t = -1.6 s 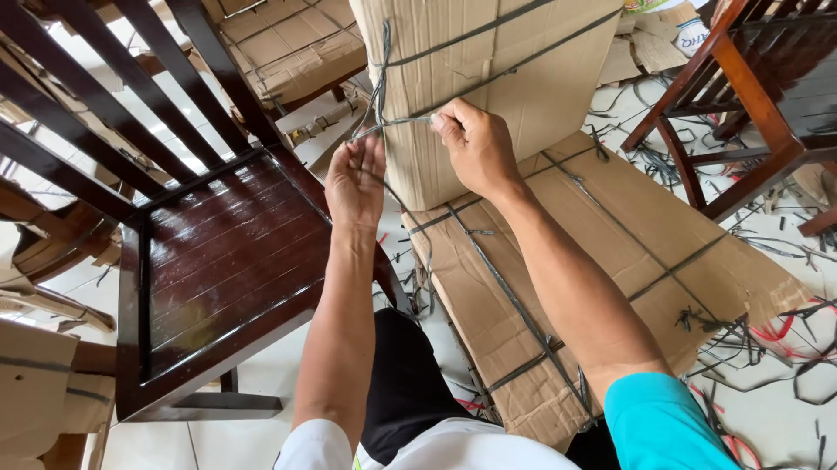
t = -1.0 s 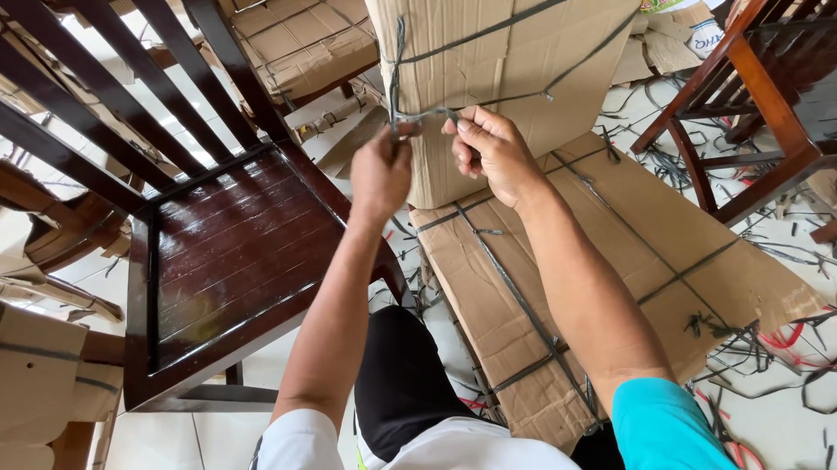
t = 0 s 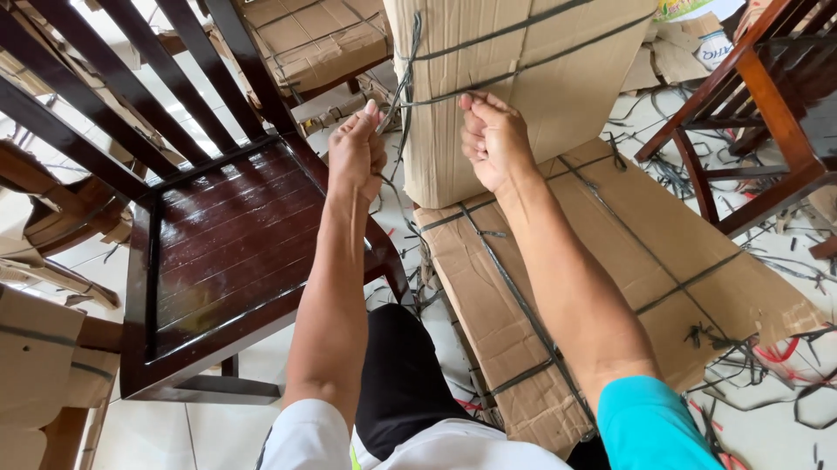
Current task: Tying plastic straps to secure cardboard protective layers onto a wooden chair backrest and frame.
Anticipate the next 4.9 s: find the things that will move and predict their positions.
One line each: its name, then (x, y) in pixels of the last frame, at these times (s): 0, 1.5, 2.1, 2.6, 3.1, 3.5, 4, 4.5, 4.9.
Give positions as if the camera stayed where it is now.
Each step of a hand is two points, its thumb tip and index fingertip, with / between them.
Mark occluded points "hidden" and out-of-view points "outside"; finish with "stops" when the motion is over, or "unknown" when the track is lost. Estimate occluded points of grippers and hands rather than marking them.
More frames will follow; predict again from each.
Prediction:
short grey plastic strap: (416, 103) (418, 128) (440, 114) (435, 121) (414, 116) (400, 109) (415, 105) (417, 106) (418, 113)
left hand: (373, 104)/(383, 119) (414, 125)/(417, 124) (431, 124)/(431, 124) (424, 132)/(426, 128) (383, 112)/(394, 126) (373, 94)/(383, 109) (372, 71)/(368, 95) (388, 104)/(396, 113) (411, 123)/(411, 131)
right hand: (472, 102)/(461, 100) (446, 155)/(423, 147) (479, 148)/(472, 144) (461, 168)/(438, 165) (451, 162)/(438, 168) (449, 116)/(436, 147) (492, 56)/(495, 94) (442, 124)/(433, 126) (434, 132)/(428, 139)

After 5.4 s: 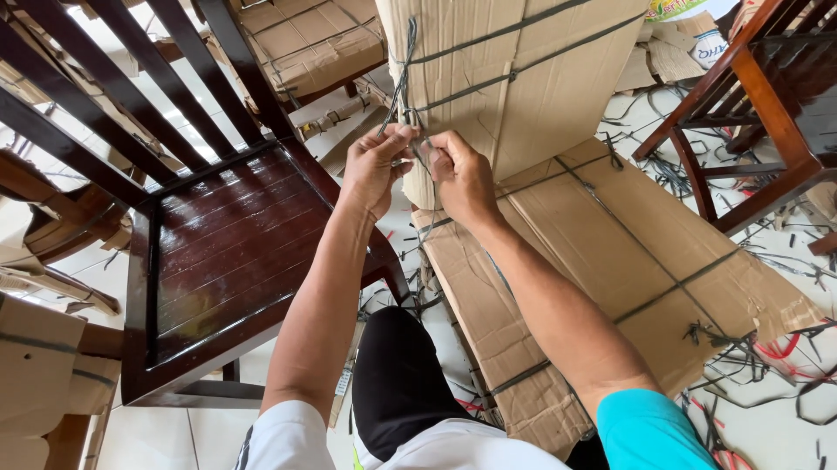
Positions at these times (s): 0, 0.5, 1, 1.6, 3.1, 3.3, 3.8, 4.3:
left hand: (412, 127)/(411, 131) (409, 135)/(407, 138) (410, 133)/(410, 137) (411, 138)/(410, 136) (399, 141)/(379, 123) (400, 148)/(381, 127) (394, 142)/(394, 157) (394, 150)/(406, 162)
right hand: (434, 153)/(420, 150) (434, 157)/(419, 137) (430, 160)/(425, 147) (420, 154)/(400, 124) (405, 134)/(402, 130) (407, 136)/(403, 133) (442, 93)/(433, 97) (429, 107)/(425, 100)

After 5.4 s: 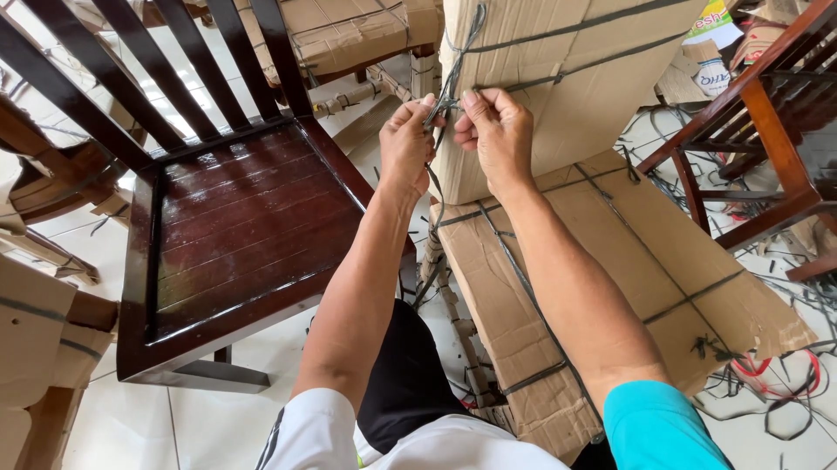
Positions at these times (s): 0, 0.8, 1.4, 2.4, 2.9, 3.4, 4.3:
short grey plastic strap: (442, 111) (441, 117) (435, 158) (520, 156) (532, 182) (523, 181) (514, 138)
left hand: (431, 96)/(433, 111) (439, 134)/(436, 165) (431, 178)/(440, 197) (424, 178)/(431, 188) (430, 177)/(421, 164) (532, 164)/(529, 193) (507, 124)/(511, 141)
right hand: (467, 93)/(460, 105) (467, 85)/(460, 104) (475, 138)/(477, 130) (638, 115)/(608, 129) (580, 123)/(563, 140) (527, 142)/(518, 138) (521, 141)/(520, 141)

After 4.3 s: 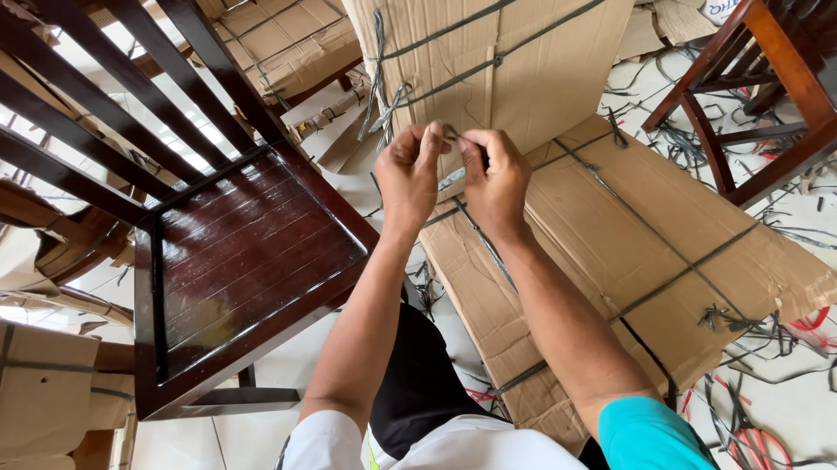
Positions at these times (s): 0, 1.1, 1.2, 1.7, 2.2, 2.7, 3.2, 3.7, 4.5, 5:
short grey plastic strap: (447, 136) (422, 101) (423, 101) (389, 111) (381, 121) (392, 125) stops
left hand: (440, 122)/(451, 138) (420, 84)/(407, 95) (419, 79)/(406, 95) (363, 92)/(362, 97) (356, 94)/(355, 102) (411, 147)/(373, 125) (421, 156)/(360, 129) (469, 276)/(453, 268) (431, 247)/(433, 251) (451, 259)/(425, 251)
right hand: (462, 136)/(461, 136) (424, 103)/(422, 106) (425, 110)/(424, 103) (410, 139)/(413, 142) (396, 150)/(398, 150) (417, 185)/(416, 181) (465, 191)/(456, 181) (625, 317)/(621, 305) (571, 309)/(562, 305) (597, 322)/(579, 313)

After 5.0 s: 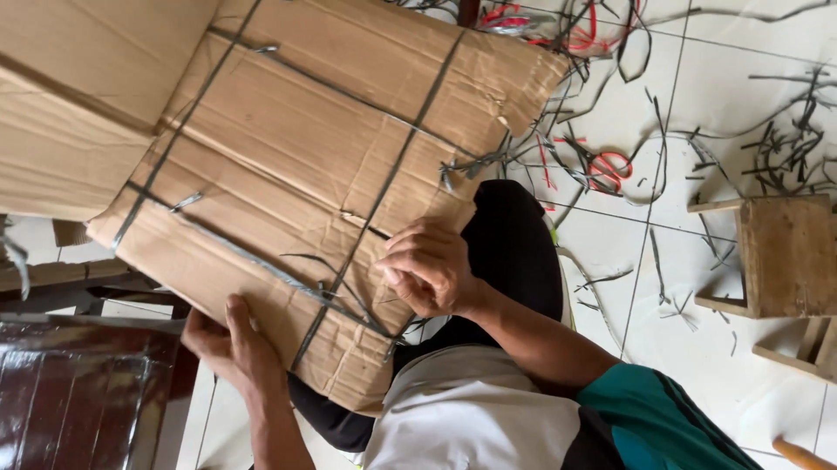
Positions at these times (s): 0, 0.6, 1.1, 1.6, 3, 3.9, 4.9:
long grey plastic strap: hidden hidden hidden (543, 139) (399, 245) (204, 230) (152, 116)
left hand: (232, 299)/(205, 306) (416, 276)/(386, 234) (401, 251)/(382, 224) (400, 235)/(385, 217) (392, 264)/(396, 270) (30, 406)/(83, 390) (49, 197)/(65, 189)
right hand: (394, 273)/(379, 267) (481, 215)/(466, 211) (494, 156)/(493, 149) (519, 151)/(514, 156) (409, 236)/(417, 233) (346, 92)/(350, 100) (262, 48)/(272, 54)

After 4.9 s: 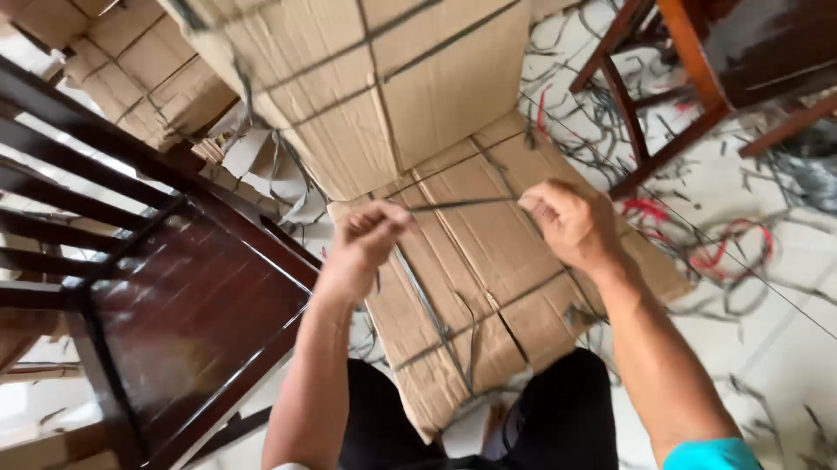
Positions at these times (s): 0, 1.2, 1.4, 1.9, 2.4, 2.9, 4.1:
long grey plastic strap: (460, 204) hidden hidden outside outside outside outside

